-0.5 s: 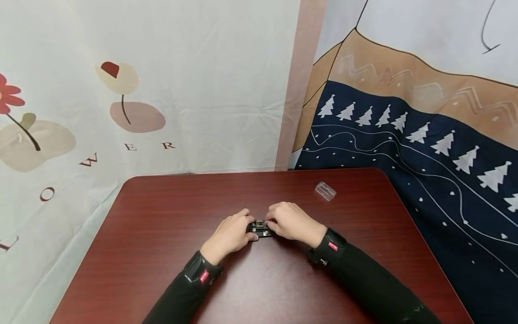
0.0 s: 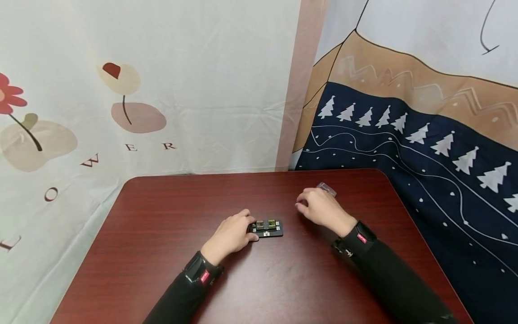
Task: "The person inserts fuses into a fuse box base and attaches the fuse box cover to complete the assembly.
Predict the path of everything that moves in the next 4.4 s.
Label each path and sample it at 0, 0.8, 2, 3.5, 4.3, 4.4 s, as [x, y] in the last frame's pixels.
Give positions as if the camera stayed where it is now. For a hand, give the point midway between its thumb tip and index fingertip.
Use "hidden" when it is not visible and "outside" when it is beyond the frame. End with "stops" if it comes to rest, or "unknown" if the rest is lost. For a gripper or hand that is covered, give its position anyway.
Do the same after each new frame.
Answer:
clear plastic fuse box cover: [326, 191] [326, 191] [320, 190] [266, 221] stops
right hand: [298, 204] [332, 192] [326, 193] [274, 223] stops

